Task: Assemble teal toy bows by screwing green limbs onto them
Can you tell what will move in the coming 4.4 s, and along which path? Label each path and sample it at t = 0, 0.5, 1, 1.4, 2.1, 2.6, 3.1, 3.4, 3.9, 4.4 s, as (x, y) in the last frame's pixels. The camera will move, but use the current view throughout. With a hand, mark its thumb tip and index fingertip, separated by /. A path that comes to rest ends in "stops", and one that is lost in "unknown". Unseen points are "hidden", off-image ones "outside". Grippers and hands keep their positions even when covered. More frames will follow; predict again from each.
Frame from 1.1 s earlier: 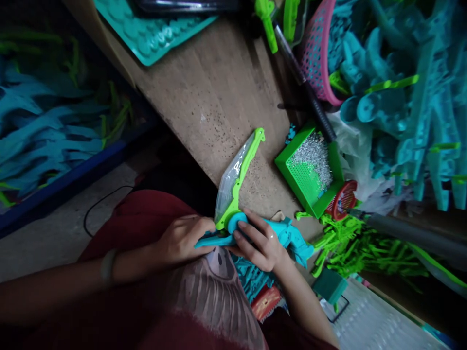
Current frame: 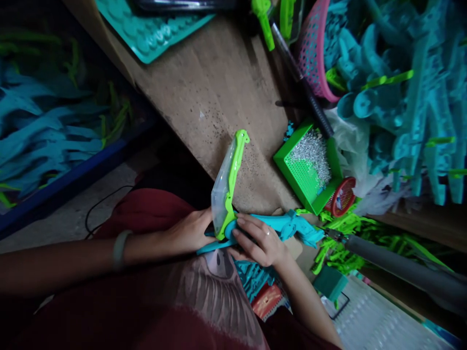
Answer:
teal toy bow body: (287, 226) (289, 232) (288, 233) (299, 235) (320, 240) (294, 216) (299, 221) (297, 225) (293, 222) (298, 235)
green bow limb with clear blade: (231, 183) (238, 181) (240, 181) (244, 174) (271, 162) (285, 149) (302, 145) (289, 150) (276, 140) (243, 136)
left hand: (222, 238)/(226, 218) (228, 237)/(234, 224) (225, 238)/(228, 232) (234, 236)/(228, 238) (235, 226)/(224, 219) (239, 205)/(233, 200) (248, 200)/(237, 190) (243, 205)/(235, 194) (242, 197)/(238, 200) (239, 195)/(232, 197)
right hand: (230, 250)/(233, 234) (231, 247)/(234, 230) (230, 246)/(231, 228) (233, 243)/(242, 211) (253, 195)/(250, 185) (271, 164)/(269, 156) (290, 162)/(284, 141) (285, 161)/(277, 145) (269, 165)/(262, 136) (320, 168)/(324, 149)

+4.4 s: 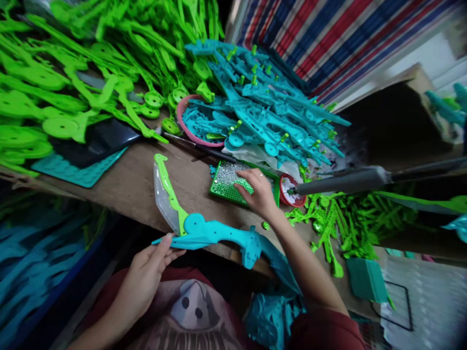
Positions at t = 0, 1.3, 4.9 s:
teal toy bow body: (247, 243) (263, 250) (254, 246)
green bow limb with clear blade: (166, 195) (186, 204) (174, 204)
grey electric screwdriver: (343, 181) (315, 176) (323, 184)
left hand: (175, 236)/(184, 240) (212, 284)/(221, 273) (186, 243)/(180, 253)
right hand: (232, 187)/(228, 175) (291, 170)/(292, 159) (289, 181)/(287, 173)

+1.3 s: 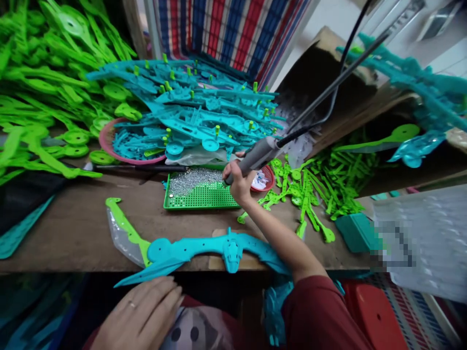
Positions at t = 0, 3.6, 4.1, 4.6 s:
teal toy bow body: (231, 249) (199, 240) (170, 250) (200, 237)
green bow limb with clear blade: (125, 233) (109, 227) (104, 231) (109, 225)
grey electric screwdriver: (253, 157) (219, 166) (215, 255) (215, 162)
left hand: (175, 309)/(184, 293) (141, 274)/(143, 287) (146, 281)/(146, 294) (145, 274)/(151, 283)
right hand: (230, 160)/(235, 148) (219, 172)/(219, 165) (166, 267)/(176, 236) (218, 171)/(221, 163)

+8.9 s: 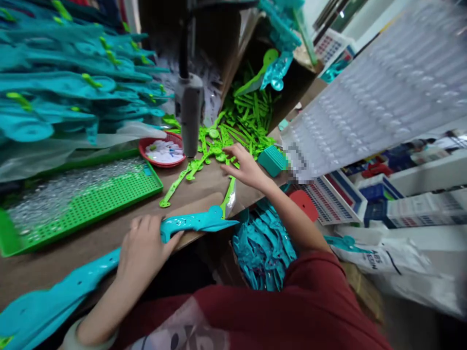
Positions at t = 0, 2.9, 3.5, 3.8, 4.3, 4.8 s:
teal toy bow body: (117, 257) (103, 276) (121, 256) (128, 251) (116, 257) (105, 249)
small black-handled hammer: hidden (94, 218) (245, 203) (246, 182) (211, 176) (212, 177)
left hand: (177, 228)/(163, 221) (176, 246)/(183, 228) (167, 244)/(177, 222) (168, 244)/(177, 222) (166, 244)/(177, 223) (163, 244)/(173, 224)
right hand: (220, 167)/(220, 153) (117, 233)/(60, 227) (249, 216)/(243, 199) (248, 191)/(241, 181) (203, 171)/(193, 167) (162, 148)/(160, 149)

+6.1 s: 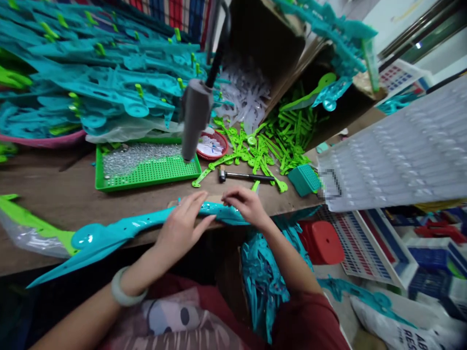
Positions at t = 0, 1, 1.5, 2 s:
teal toy bow body: (169, 215) (163, 218) (164, 217) (115, 196)
green bow limb with clear blade: (33, 230) (58, 231) (60, 234) hidden
left hand: (211, 217)/(210, 200) (197, 227)/(201, 208) (196, 227)/(200, 210) (202, 198)/(199, 190)
right hand: (225, 200)/(222, 203) (218, 205)/(214, 209) (214, 208)/(211, 211) (243, 195)/(239, 188)

